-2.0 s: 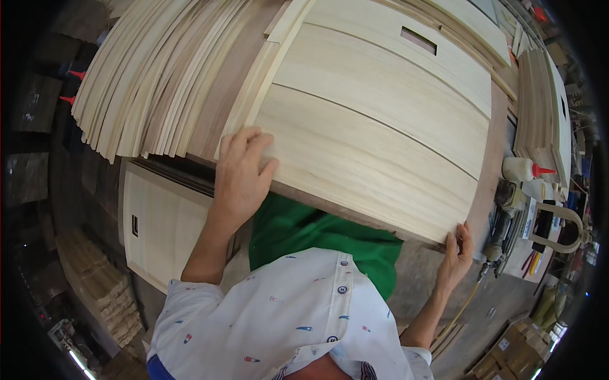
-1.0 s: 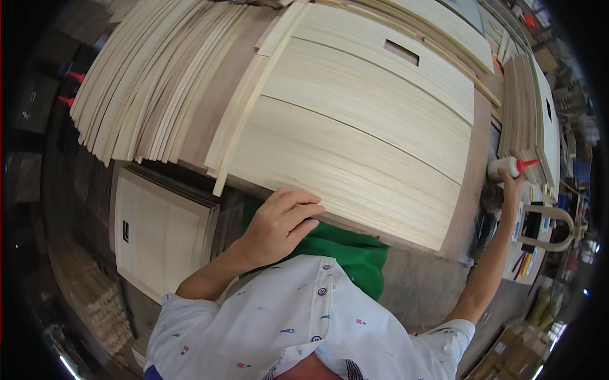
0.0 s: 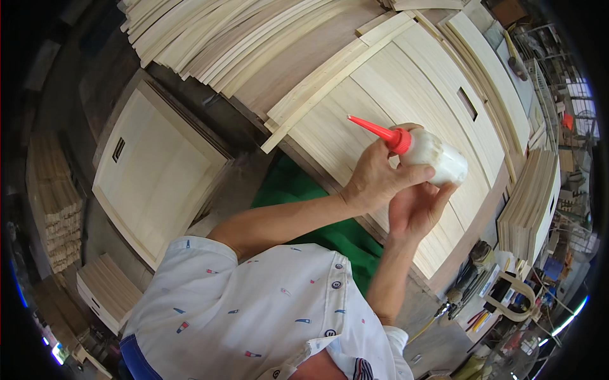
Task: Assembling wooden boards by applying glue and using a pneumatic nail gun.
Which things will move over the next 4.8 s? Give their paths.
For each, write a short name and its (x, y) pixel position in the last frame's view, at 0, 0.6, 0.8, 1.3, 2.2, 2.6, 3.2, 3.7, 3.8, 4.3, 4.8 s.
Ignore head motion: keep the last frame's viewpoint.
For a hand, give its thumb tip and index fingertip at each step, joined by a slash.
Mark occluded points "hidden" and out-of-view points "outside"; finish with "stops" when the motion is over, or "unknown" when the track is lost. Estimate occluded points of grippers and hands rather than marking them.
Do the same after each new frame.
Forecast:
white glue bottle with red nozzle: (428, 156) (418, 117) (403, 111) (388, 109) (378, 103) (404, 84) (428, 61) (445, 43) (446, 40) (453, 34) (462, 28)
left hand: (429, 172)/(420, 133) (380, 193)/(391, 163) (381, 192)/(391, 162) (382, 192)/(385, 165) (383, 190)/(389, 166) (381, 193)/(390, 164) (379, 196)/(390, 164) (378, 199)/(389, 167) (377, 198)/(389, 168) (373, 200)/(388, 171) (372, 198)/(386, 171)
right hand: (451, 185)/(438, 151) (433, 127)/(430, 99) (414, 122)/(414, 96) (393, 119)/(399, 95) (378, 116)/(389, 94) (407, 89)/(415, 72) (432, 60)/(434, 49) (446, 39)/(451, 32) (447, 35)/(451, 27) (454, 29)/(457, 24) (461, 23)/(465, 20)

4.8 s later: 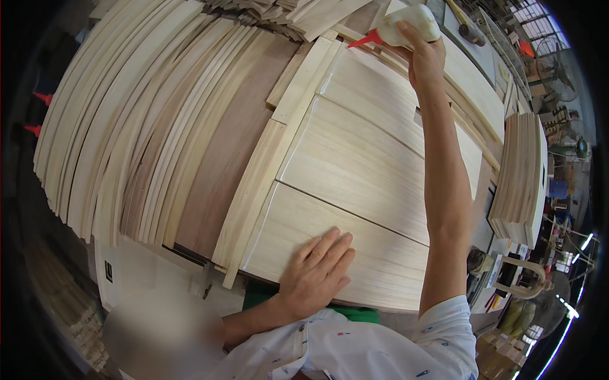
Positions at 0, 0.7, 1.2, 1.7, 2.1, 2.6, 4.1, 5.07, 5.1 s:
white glue bottle with red nozzle: (403, 27) (440, 57) (482, 105) (509, 147) (512, 157) (512, 175) (491, 250) (462, 307) (462, 307)
left hand: (345, 281)/(351, 255) (343, 279)/(347, 252) (333, 275)/(339, 251) (324, 272)/(333, 249) (322, 271)/(333, 247) (323, 267)/(334, 243) (330, 260)/(339, 236) stops
right hand: (401, 23)/(404, 15) (438, 51)/(441, 45) (482, 99)/(484, 95) (509, 143)/(513, 138) (514, 152)/(516, 149) (514, 170)/(515, 166) (497, 250)/(497, 242) (469, 309)/(472, 298) (469, 310)/(472, 299)

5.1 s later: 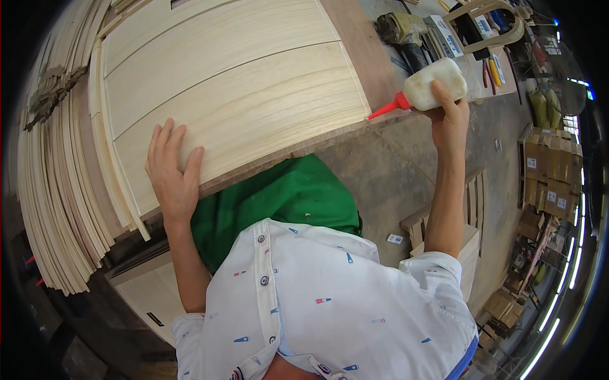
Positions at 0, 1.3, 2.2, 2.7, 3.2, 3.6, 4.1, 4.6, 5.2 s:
white glue bottle with red nozzle: (430, 86) (164, 139) (189, 140) (382, 97) (466, 91) outside outside outside outside
left hand: (197, 150)/(181, 127) (146, 142)/(152, 123) (145, 141)/(151, 122) (139, 149)/(145, 130) (153, 156)/(155, 136) (172, 251)/(177, 239) (158, 204)/(159, 212) (187, 206)/(184, 250) (89, 143)/(83, 138)
right hand: (438, 81)/(436, 72) (184, 133)/(192, 85) (204, 139)/(210, 101) (387, 102)/(393, 76) (479, 91)/(470, 74) outside outside (393, 20)/(394, 14) (382, 42)/(374, 37)

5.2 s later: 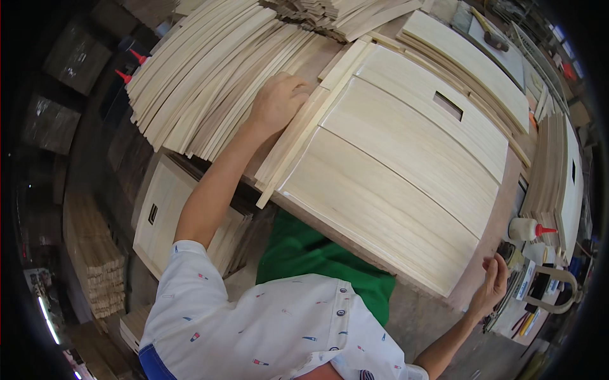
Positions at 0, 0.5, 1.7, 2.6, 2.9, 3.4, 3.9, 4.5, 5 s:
long flat wooden strip: hidden hidden (317, 107) (332, 118) (329, 116) (323, 118) (332, 110) (326, 108) (325, 119)
left hand: (306, 95)/(304, 82) (330, 55)/(333, 44) (242, 191)/(244, 177) (295, 204)/(292, 175) (291, 201)/(289, 173) (286, 194)/(286, 171) (279, 191)/(283, 169) (308, 166)/(312, 140) (359, 86)/(363, 71)
right hand: (496, 263)/(495, 255) (483, 262)/(482, 256) (358, 103)/(367, 93) (345, 100)/(361, 92) (344, 99)/(355, 93) (460, 208)/(463, 198) (496, 231)/(499, 225) (494, 228)/(496, 223) (492, 228)/(493, 223)

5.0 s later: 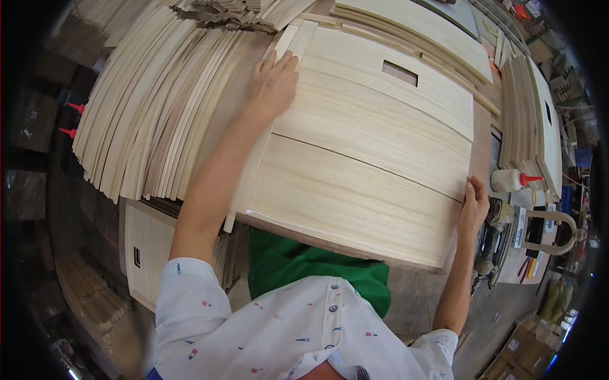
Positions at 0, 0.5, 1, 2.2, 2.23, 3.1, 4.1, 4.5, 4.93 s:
pneumatic nail gun: (496, 228) (496, 228) (497, 227) (349, 19) (349, 20) (396, 86) (310, 231) (306, 226) (301, 222)
long flat wooden strip: (266, 119) (268, 114) (272, 122) (278, 129) (278, 130) (268, 141) (257, 128) stops
left hand: (294, 75)/(295, 58) (292, 71)/(291, 59) (305, 57)/(304, 43) (306, 60)/(305, 43) (306, 60)/(305, 43) (300, 60)/(293, 44) (248, 196)/(261, 182) (241, 199)/(258, 184) (240, 198)/(258, 184)
right hand: (471, 184)/(470, 178) (510, 235)/(515, 232) (488, 240)/(505, 234) (335, 2)/(338, 7) (335, 3)/(338, 8) (416, 68)/(425, 78) (316, 244)/(331, 234) (309, 242)/(325, 230) (304, 240)/(319, 227)

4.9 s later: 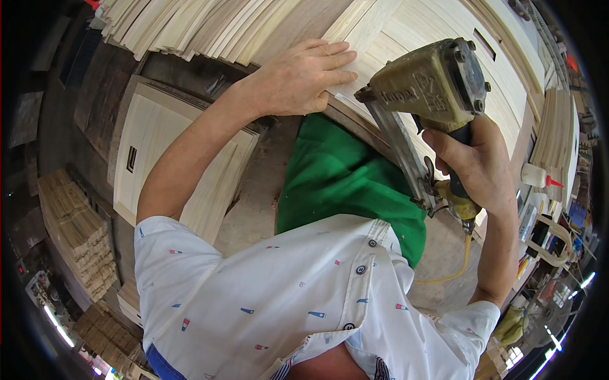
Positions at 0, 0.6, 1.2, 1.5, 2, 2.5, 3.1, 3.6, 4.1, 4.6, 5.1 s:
pneumatic nail gun: (434, 116) (433, 115) (428, 108) (424, 107) (415, 93) (404, 87) (480, 126) (473, 131) stops
long flat wooden strip: (375, 23) (373, 24) (370, 23) (379, 18) (374, 18) (377, 18) (364, 32) (357, 34) (357, 33) (357, 35) (362, 32)
left hand: (320, 85)/(347, 75) (327, 85)/(346, 78) (328, 78)/(345, 69) (367, 56)/(380, 25) (371, 59)/(378, 23) (367, 57)/(380, 21) (376, 28)/outside (393, 12)/outside (403, 2)/outside (405, 0)/outside (400, 1)/outside
right hand: (428, 137)/(435, 131) (428, 135)/(434, 130) (423, 129)/(429, 124) (419, 127)/(424, 121) (408, 117)/(418, 114) (404, 113)/(412, 99) (479, 143)/(479, 139) (474, 149)/(478, 136) (473, 147)/(479, 130) (474, 148)/(479, 137) (476, 148)/(478, 140)

